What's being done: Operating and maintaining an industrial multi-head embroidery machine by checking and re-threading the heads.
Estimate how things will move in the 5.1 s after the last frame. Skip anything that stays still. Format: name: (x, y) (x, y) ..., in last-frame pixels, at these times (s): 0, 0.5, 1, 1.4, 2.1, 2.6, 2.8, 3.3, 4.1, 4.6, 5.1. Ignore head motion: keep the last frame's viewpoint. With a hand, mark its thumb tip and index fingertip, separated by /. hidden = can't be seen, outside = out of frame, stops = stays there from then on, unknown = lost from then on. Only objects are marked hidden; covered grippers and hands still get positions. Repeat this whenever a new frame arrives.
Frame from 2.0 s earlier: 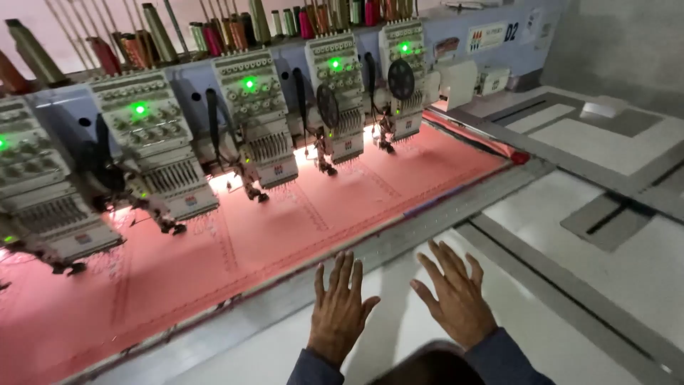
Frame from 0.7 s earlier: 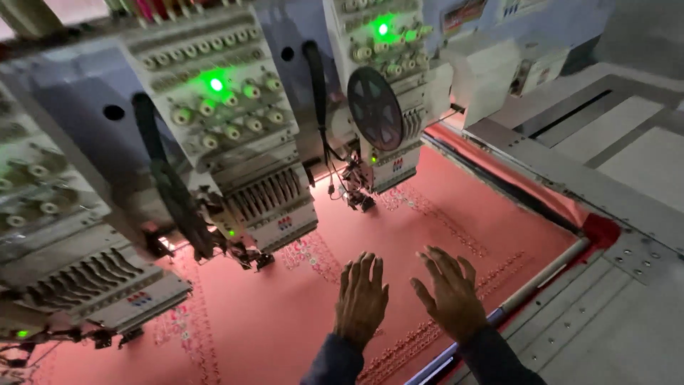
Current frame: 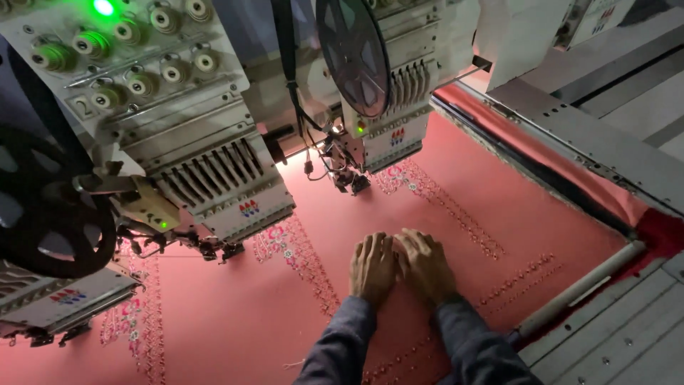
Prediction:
thin pale orange thread: hidden hidden hidden hidden hidden hidden hidden (403, 207) (412, 217) (398, 218) (400, 215)
left hand: (397, 253)/(390, 241) (376, 214)/(379, 209) (384, 176)/(386, 179) (386, 169)/(388, 170) (400, 196)/(405, 194) (393, 176)/(395, 183) (388, 176)/(388, 176) (406, 213)/(412, 213) (417, 255)/(424, 249) (412, 243)/(410, 247) (409, 243)/(418, 241)
right hand: (398, 252)/(395, 237) (404, 224)/(404, 213) (408, 204)/(405, 196) (408, 203)/(405, 193) (413, 192)/(412, 191) (419, 192)/(413, 191) (415, 193)/(408, 194) (403, 193)/(397, 195) (393, 181)/(387, 187) (392, 164)/(392, 161) (385, 173)/(401, 179)

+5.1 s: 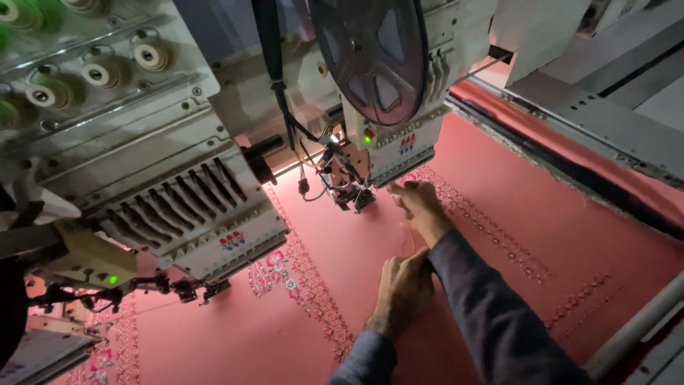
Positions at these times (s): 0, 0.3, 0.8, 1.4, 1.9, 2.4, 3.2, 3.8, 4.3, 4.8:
thin pale orange thread: (408, 235) (402, 233) (398, 235) (406, 220) (377, 220) (377, 223) (407, 237) (393, 256) (372, 352) outside
left hand: (422, 272)/(433, 269) (402, 258)/(411, 261) (388, 208)/(400, 206) (405, 240)/(413, 239) (369, 240)/(381, 235) (369, 244)/(383, 240) (410, 251)/(405, 265) (391, 270)/(399, 274) (400, 320)/(421, 300) (194, 361)/(198, 357)
right hand: (386, 184)/(406, 191) (390, 198)/(391, 195) (417, 238)/(421, 232) (400, 173)/(400, 175) (388, 198)/(390, 200) (377, 191)/(400, 190) (404, 214)/(398, 209) (396, 191)/(388, 182) (379, 264)/(381, 279) (282, 310)/(283, 306)

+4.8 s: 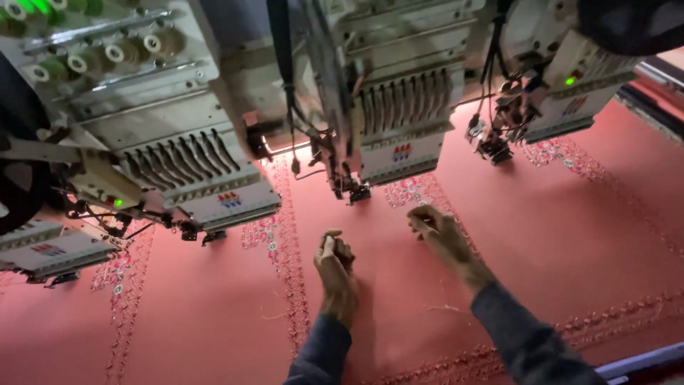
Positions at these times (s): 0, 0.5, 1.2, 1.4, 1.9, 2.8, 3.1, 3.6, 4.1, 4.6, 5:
thin pale embroidery thread: hidden hidden hidden hidden (356, 206) (368, 243) (344, 207) (346, 203) (342, 205) stops
left hand: (332, 238)/(338, 235) (319, 259)/(329, 259) (266, 235)/(268, 232) (295, 224)/(296, 221) (347, 191)/(349, 195) (381, 298)/(387, 303) (337, 205)/(339, 212) (337, 191)/(338, 196) (333, 193)/(337, 194) (334, 205)/(338, 205) (335, 191)/(338, 191)
right hand: (410, 219)/(408, 217) (418, 223)/(418, 220) (352, 227)/(349, 218) (354, 223)/(349, 219) (364, 215)/(360, 209) (357, 206)/(351, 209) (361, 209)/(353, 207) (360, 211)/(353, 210) (353, 215)/(351, 211) (352, 215)/(349, 212) (350, 219)/(348, 214)

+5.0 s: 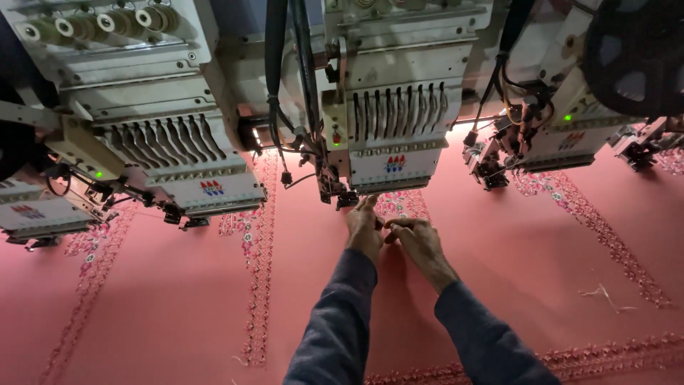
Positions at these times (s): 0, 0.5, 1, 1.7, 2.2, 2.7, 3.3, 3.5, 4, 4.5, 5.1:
thin pale embroidery thread: (381, 214) (378, 215) (379, 217) (388, 241) (391, 260) (404, 271) (393, 253) (364, 266) hidden hidden hidden
left hand: (374, 196)/(375, 196) (371, 199)/(366, 199) (371, 207)/(374, 209) (379, 242)/(386, 235) (412, 285)/(408, 289) (389, 290)/(398, 311) (368, 275)/(384, 295) (327, 289)/(345, 300) (204, 326)/(232, 324) (112, 338)/(107, 332) (265, 222)/(263, 234)
right hand: (392, 227)/(388, 221) (391, 227)/(387, 220) (389, 231)/(387, 224) (413, 258)/(393, 253) (411, 226)/(386, 230) (390, 180)/(385, 180) (398, 205)/(394, 196) (378, 222)/(374, 217) (201, 300)/(223, 329) (216, 308)/(221, 310) (323, 286)/(321, 273)

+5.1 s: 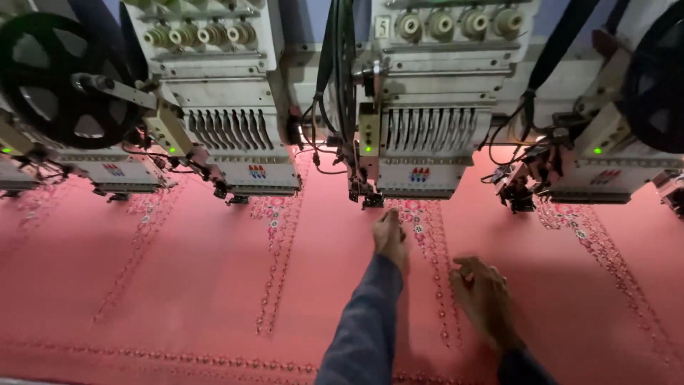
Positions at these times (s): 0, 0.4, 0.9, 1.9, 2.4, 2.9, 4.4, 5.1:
left hand: (396, 210)/(393, 221) (410, 204)/(411, 207) (433, 304)/(440, 307) (394, 247)/(402, 243) (397, 252)/(402, 248) (291, 250)/(294, 234) (254, 210)/(258, 202) (300, 229)/(305, 224)
right hand: (455, 276)/(452, 264) (466, 282)/(476, 260) (420, 236)/(412, 241) (408, 187)/(404, 185) (420, 211)/(420, 208) (362, 234)/(374, 207) (343, 252)/(340, 245) (340, 245)/(338, 243)

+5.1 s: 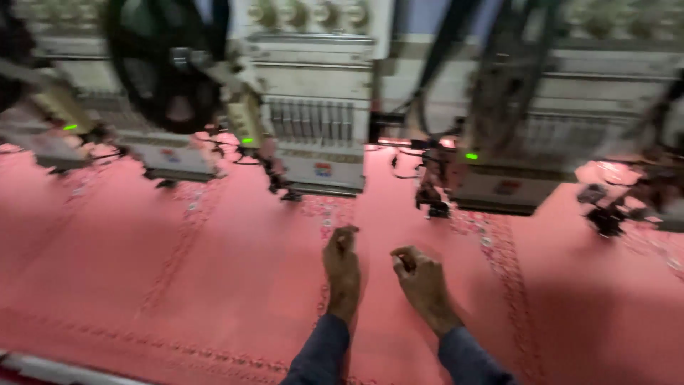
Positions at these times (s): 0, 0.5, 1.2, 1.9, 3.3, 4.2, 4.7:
left hand: (351, 236)/(358, 232) (446, 214)/(444, 203) (448, 209)/(447, 206) (474, 250)/(474, 248) (512, 228)/(508, 229) (462, 279)/(458, 266) (439, 213)/(451, 220)
right hand: (396, 258)/(392, 255) (481, 254)/(475, 249) (462, 255)/(458, 252) (522, 254)/(523, 250) (541, 204)/(533, 205) (557, 318)/(545, 302) (567, 333)/(552, 321)

